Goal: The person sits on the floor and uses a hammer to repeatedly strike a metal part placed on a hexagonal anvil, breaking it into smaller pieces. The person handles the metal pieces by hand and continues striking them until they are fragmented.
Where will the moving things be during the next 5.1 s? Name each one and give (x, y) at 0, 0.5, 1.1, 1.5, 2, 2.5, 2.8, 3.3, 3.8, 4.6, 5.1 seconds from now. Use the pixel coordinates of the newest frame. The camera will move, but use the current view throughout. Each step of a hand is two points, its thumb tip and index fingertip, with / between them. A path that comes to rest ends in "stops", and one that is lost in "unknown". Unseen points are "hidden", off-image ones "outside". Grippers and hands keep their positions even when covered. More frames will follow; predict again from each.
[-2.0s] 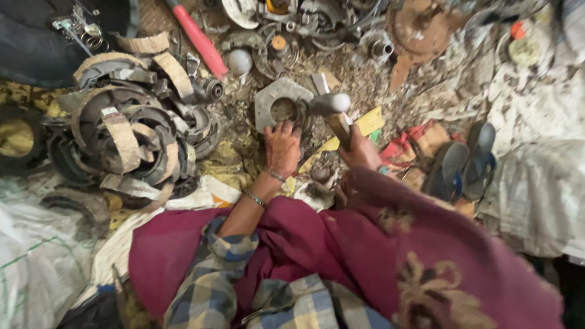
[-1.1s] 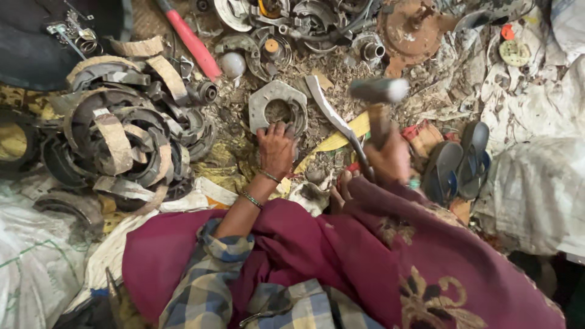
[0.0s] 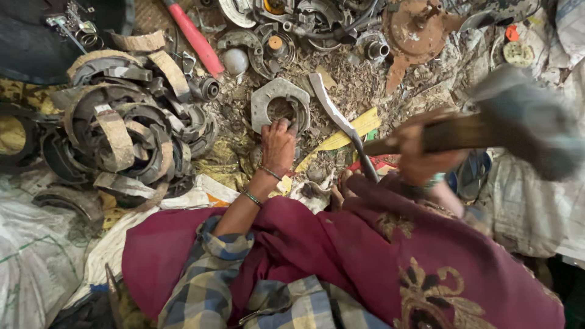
wooden-handled hammer: (489, 128) (459, 101) (383, 104) (401, 142) (530, 116) (354, 131) (492, 124) (351, 131) (335, 133) (340, 145) (342, 147)
curved metal brake shoe: (297, 110) (298, 109) (298, 107) (299, 107) (298, 107) (286, 101) (296, 103) (295, 102) (297, 102) (278, 120) (286, 114)
left hand: (291, 132)/(296, 118) (299, 135)/(297, 123) (290, 136)/(294, 119) (296, 137)/(297, 121) (291, 129)/(296, 118) (282, 128)/(287, 115) (293, 132)/(293, 121) (285, 132)/(287, 129) (288, 129)/(289, 127) (288, 107)/(281, 113) (299, 125)/(293, 104)
right hand: (391, 124)/(406, 112) (413, 125)/(426, 115) (372, 147)/(384, 128) (356, 140)/(370, 117) (444, 123)/(463, 117) (354, 165)/(365, 149) (420, 139)/(437, 125) (352, 166)/(363, 147) (340, 155)/(348, 141) (342, 173)/(349, 159) (343, 174)/(353, 154)

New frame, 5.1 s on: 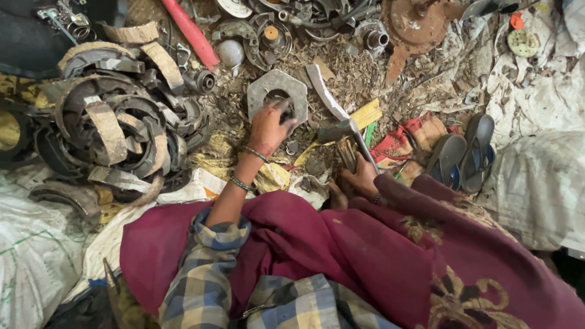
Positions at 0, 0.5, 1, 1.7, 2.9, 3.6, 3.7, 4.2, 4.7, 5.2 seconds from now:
wooden-handled hammer: (343, 143) (342, 144) (340, 143) (331, 126) (433, 121) (390, 111) (472, 110) (349, 136) (377, 134) (490, 118)
curved metal brake shoe: (286, 110) (290, 106) (293, 104) (291, 102) (299, 105) stops
left hand: (299, 122)/(293, 99) (288, 136)/(284, 116) (286, 127)/(287, 119) (281, 128)/(281, 132) (289, 135)/(290, 118) (289, 127)/(291, 122) (288, 129)/(290, 123) (288, 125)/(290, 117) (295, 142)/(291, 122) (290, 132)/(292, 124)
right hand: (344, 171)/(354, 151) (343, 171)/(351, 152) (340, 172)/(353, 153) (342, 149)/(354, 132) (397, 134)/(409, 124) (374, 148)/(387, 136) (415, 135)/(434, 122) (348, 193)/(363, 147) (357, 141)/(371, 130) (421, 135)/(437, 130)

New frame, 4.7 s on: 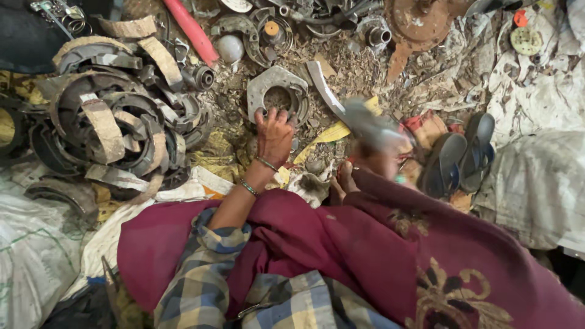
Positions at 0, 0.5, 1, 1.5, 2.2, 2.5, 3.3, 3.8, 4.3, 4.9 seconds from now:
wooden-handled hammer: (375, 135) (486, 119) (354, 123) (353, 135) (463, 151) (347, 126) (355, 126) (408, 145) (336, 145) (337, 143)
curved metal brake shoe: (298, 99) (297, 101) (297, 99) (297, 100) (296, 101) (296, 96) (287, 99) (298, 100) (286, 97) (295, 135)
left hand: (293, 142)/(290, 122) (289, 133)/(291, 125) (288, 131)/(292, 120) (292, 126)/(293, 119) (291, 128)/(292, 120) (289, 125)/(291, 119) (284, 126)/(283, 127) (293, 134)/(292, 126) (286, 120)/(284, 105) (292, 144)/(294, 138)
right hand: (355, 141)/(369, 131) (418, 136)/(434, 131) (364, 154)/(374, 140) (346, 155)/(357, 133) (380, 127)/(394, 109) (343, 155)/(349, 140) (352, 158)/(364, 141) (349, 139)/(360, 125) (341, 171)/(351, 149) (340, 171)/(354, 147)

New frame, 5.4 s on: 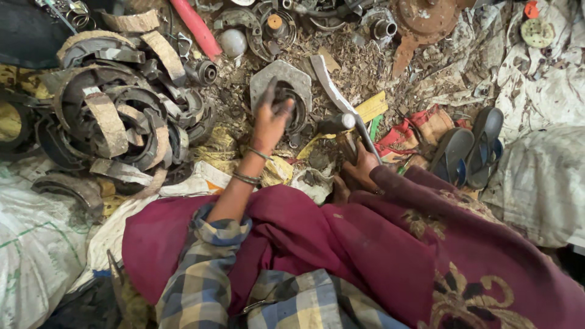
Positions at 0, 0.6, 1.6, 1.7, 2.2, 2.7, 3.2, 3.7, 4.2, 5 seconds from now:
wooden-handled hammer: (344, 137) (344, 136) (345, 136) (343, 134) (445, 138) (364, 119) (335, 139) (439, 145) (392, 106) (384, 108)
curved metal brake shoe: (291, 101) (296, 99) (302, 96) (300, 95) (301, 94) (296, 91) (293, 92) (298, 90) (298, 90) (294, 85)
left hand: (290, 103)/(278, 78) (306, 129)/(291, 110) (284, 117)/(286, 113) (284, 119)/(284, 118) (285, 122)/(283, 123) (285, 118)/(284, 116) (287, 118)/(285, 113) (290, 121)/(292, 108) (290, 122)/(291, 112) (289, 111)/(287, 103)
right hand: (346, 165)/(361, 138) (347, 164)/(359, 139) (340, 162)/(358, 138) (347, 166)/(358, 144) (365, 135)/(378, 115) (365, 150)/(381, 127) (344, 163)/(354, 144) (383, 141)/(394, 127) (375, 141)/(383, 133) (377, 134)/(386, 125)

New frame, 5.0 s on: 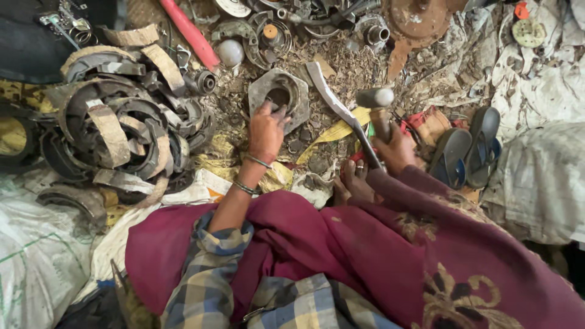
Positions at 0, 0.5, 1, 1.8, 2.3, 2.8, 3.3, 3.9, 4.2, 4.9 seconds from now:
wooden-handled hammer: (378, 112) (408, 120) (404, 124) stops
long curved machete: (339, 110) (339, 110) (369, 98) (347, 102) (351, 112) (334, 118) (315, 111) (410, 226) (317, 102) (393, 99)
curved metal brake shoe: (290, 93) (273, 109) (279, 119) (282, 112) (284, 113) (282, 112) (285, 114) (286, 117) stops
left hand: (286, 118)/(284, 111) (266, 112)/(263, 103) (267, 125)/(291, 107) (285, 109)/(277, 108) (276, 121)/(279, 107) (279, 128)/(268, 111) (283, 128)/(271, 109) (284, 129)/(276, 110) (277, 128)/(276, 110) (286, 129)/(279, 112)
right hand: (374, 139)/(383, 129) (400, 140)/(413, 133) (357, 154)/(357, 143) (362, 154)/(363, 144) (359, 149)/(367, 135) (358, 146)/(366, 139) (345, 148)/(348, 141) (367, 137)/(362, 134) (354, 147)/(355, 145) (389, 125)/(383, 121)

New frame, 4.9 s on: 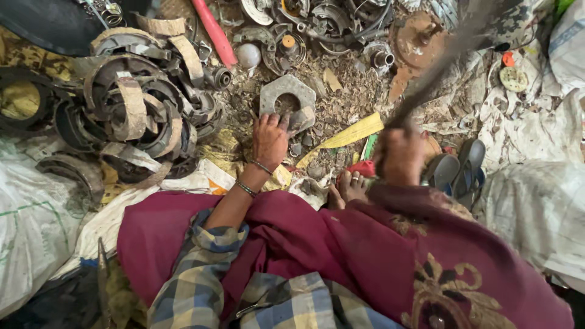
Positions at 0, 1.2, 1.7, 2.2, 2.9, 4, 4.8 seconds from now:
long curved machete: (437, 71) (426, 73) (371, 76) (313, 105) (370, 77) (370, 71) (426, 115)
right hand: (389, 137)/(384, 133) (380, 132)/(375, 127) (360, 147)/(360, 149) (331, 159)/(335, 156) (359, 144)/(359, 144) (366, 144)/(366, 146) (363, 146)/(362, 139)

